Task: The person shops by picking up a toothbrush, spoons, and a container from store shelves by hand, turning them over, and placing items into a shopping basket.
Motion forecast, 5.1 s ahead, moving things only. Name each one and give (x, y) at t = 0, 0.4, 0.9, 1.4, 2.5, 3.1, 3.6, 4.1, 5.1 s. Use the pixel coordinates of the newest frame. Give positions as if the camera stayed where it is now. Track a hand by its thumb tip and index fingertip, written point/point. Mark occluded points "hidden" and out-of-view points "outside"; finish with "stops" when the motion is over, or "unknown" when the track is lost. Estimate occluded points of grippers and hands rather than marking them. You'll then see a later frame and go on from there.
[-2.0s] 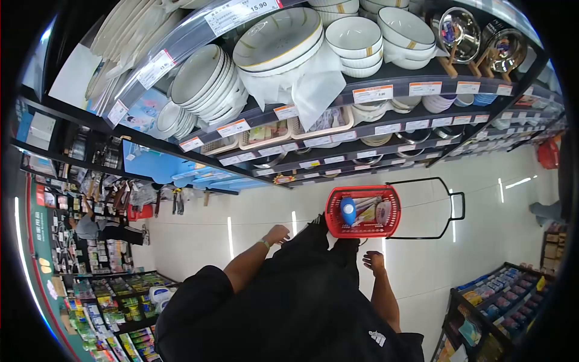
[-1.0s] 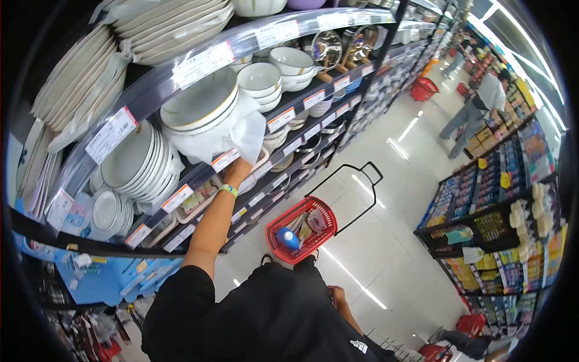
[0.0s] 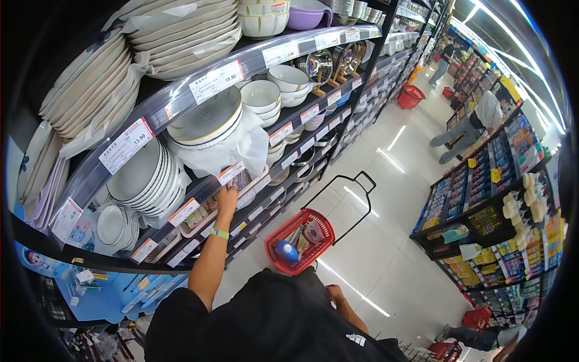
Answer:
white spoon with lilac handle: hidden (282, 218) (280, 258) (263, 262) (279, 263) (287, 242) (284, 242) (300, 246) (284, 239)
left hand: (236, 184)/(235, 179) (280, 229)/(276, 226) (271, 265)/(268, 259) (262, 268)/(261, 257) (274, 262)/(276, 256) (289, 253)/(287, 253) (285, 247)/(282, 247) (296, 255)/(293, 255) (281, 249)/(279, 250)
right hand: (325, 289)/(322, 289) (315, 249)/(313, 248) (291, 257)/(294, 243) (271, 260)/(272, 260) (280, 264)/(279, 272) (298, 253)/(288, 261) (291, 259)/(283, 263) (300, 261)/(290, 266) (287, 256)/(279, 259)

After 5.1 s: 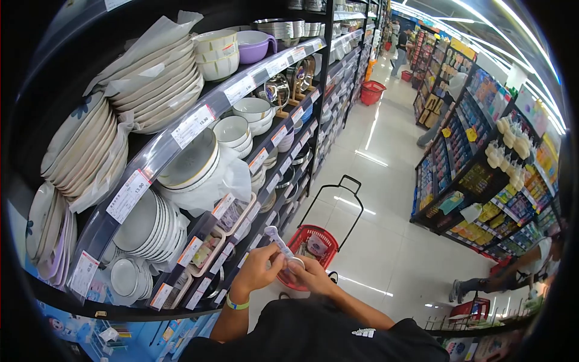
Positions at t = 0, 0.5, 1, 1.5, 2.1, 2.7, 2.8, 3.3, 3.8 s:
white spoon with lilac handle: (284, 248) (288, 247) (297, 243) (298, 247) (280, 252) (293, 253) (294, 255) (282, 253) (288, 248)
left hand: (284, 257)/(283, 258) (286, 255)/(281, 256) (298, 255)/(292, 254) (297, 254)/(293, 256) (275, 258)/(274, 263) (290, 258)/(286, 260) (290, 258)/(287, 260) (278, 257)/(277, 259) (283, 251)/(280, 253)

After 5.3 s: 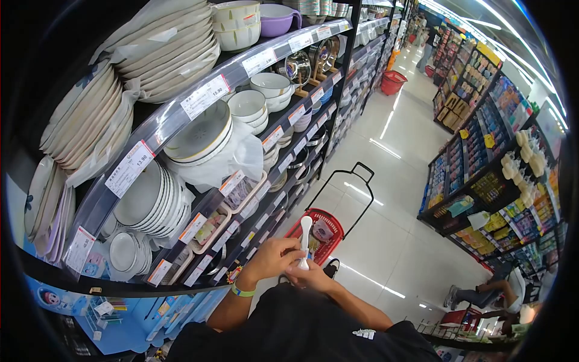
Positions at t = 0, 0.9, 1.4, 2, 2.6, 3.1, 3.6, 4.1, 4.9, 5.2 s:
white spoon with lilac handle: (305, 243) (311, 237) (303, 239) (306, 240) (309, 243) (307, 242) (310, 240) (316, 241) (303, 252) (318, 257)
left hand: (303, 253)/(296, 254) (305, 251)/(303, 247) (300, 248)/(295, 248) (300, 249)/(299, 247) (303, 254)/(304, 251) (302, 258)/(305, 250) (304, 256)/(304, 250) (312, 250)/(310, 247) (300, 253)/(305, 252) (303, 251)/(310, 255)
right hand: (287, 267)/(296, 278) (293, 261)/(298, 269) (287, 261)/(295, 273) (288, 262)/(294, 273) (291, 267)/(294, 273) (290, 267)/(293, 273) (293, 264)/(295, 271) (299, 264)/(303, 271) (314, 254)/(311, 253) (327, 245)/(329, 243)

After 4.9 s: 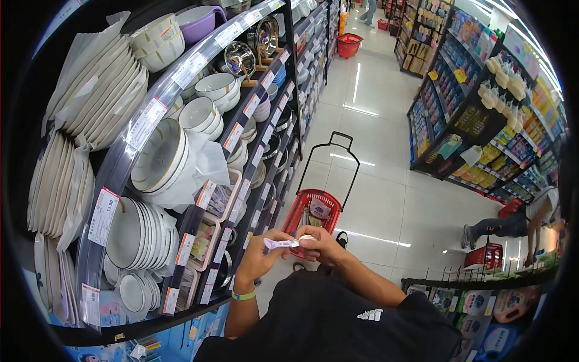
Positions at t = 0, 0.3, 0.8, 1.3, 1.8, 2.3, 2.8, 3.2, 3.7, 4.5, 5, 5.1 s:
white spoon with lilac handle: (289, 243) (307, 243) (323, 226) (319, 222) (297, 228) (293, 237) (281, 240) (283, 235) (293, 224) (344, 167) (368, 153) (366, 160)
left hand: (286, 245)/(291, 242) (289, 242)/(298, 243) (311, 250)/(313, 253) (309, 247)/(315, 249) (302, 257)/(301, 252) (290, 248)/(291, 237) (286, 249)/(288, 240) (284, 239)/(290, 236) (293, 226)/(299, 228) (333, 161)/(331, 158) (361, 159)/(359, 153) (360, 166)/(356, 159)
right hand: (302, 242)/(300, 241) (313, 229)/(314, 226) (328, 212)/(320, 216) (315, 222)/(309, 228) (297, 236)/(294, 242) (298, 241)/(297, 257) (288, 244)/(292, 264) (289, 246)/(288, 262) (296, 237)/(295, 250) (360, 167)/(357, 174) (383, 150)/(376, 150) (382, 156)/(375, 155)

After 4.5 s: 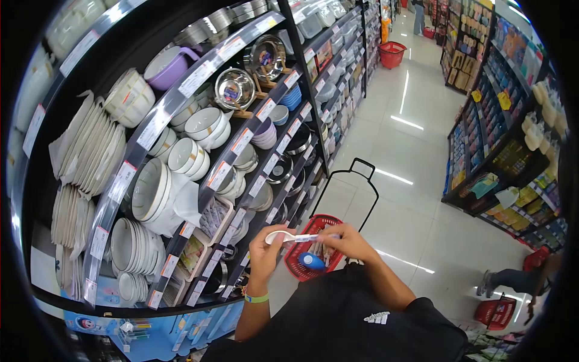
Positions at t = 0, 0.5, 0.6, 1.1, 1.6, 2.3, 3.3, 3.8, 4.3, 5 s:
white spoon with lilac handle: (299, 238) (342, 221) (341, 226) (344, 249) (359, 253) (333, 248) hidden hidden hidden hidden
left hand: (281, 233)/(285, 227) (328, 229)/(327, 221) (329, 233)/(326, 224) (331, 236)/(330, 230) (371, 232)/(359, 232) (310, 263)/(314, 266) (296, 304)/(298, 303) (285, 318)/(289, 315) (283, 304)/(284, 292) (277, 308)/(279, 297)
right hand: (319, 240)/(318, 245) (365, 218)/(357, 215) (364, 223)/(356, 220) (360, 244)/(357, 247) (369, 251)/(368, 253) (343, 247)/(345, 249) (354, 274)/(357, 273) (370, 281)/(365, 282) (354, 277)/(340, 275) (345, 290)/(346, 292)

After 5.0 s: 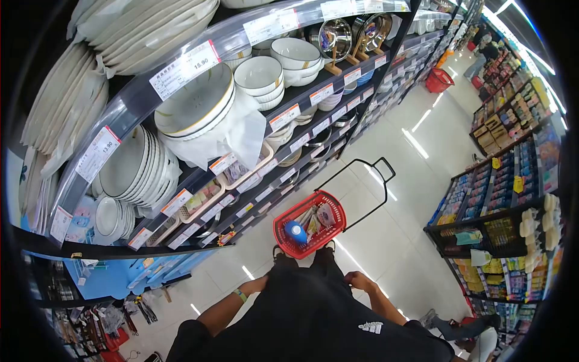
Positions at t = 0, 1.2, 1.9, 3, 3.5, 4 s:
black plastic cover: hidden hidden (427, 212) hidden hidden (339, 301)
left hand: (277, 279)/(282, 267) (294, 283)/(294, 278) (417, 213)/(418, 199) (468, 185)/(472, 167) (438, 283)/(454, 267) outside
right hand: (346, 278)/(343, 280) (372, 267)/(369, 268) (438, 221)/(439, 202) (458, 179)/(453, 160) (422, 208)/(416, 189) (317, 246)/(311, 220)

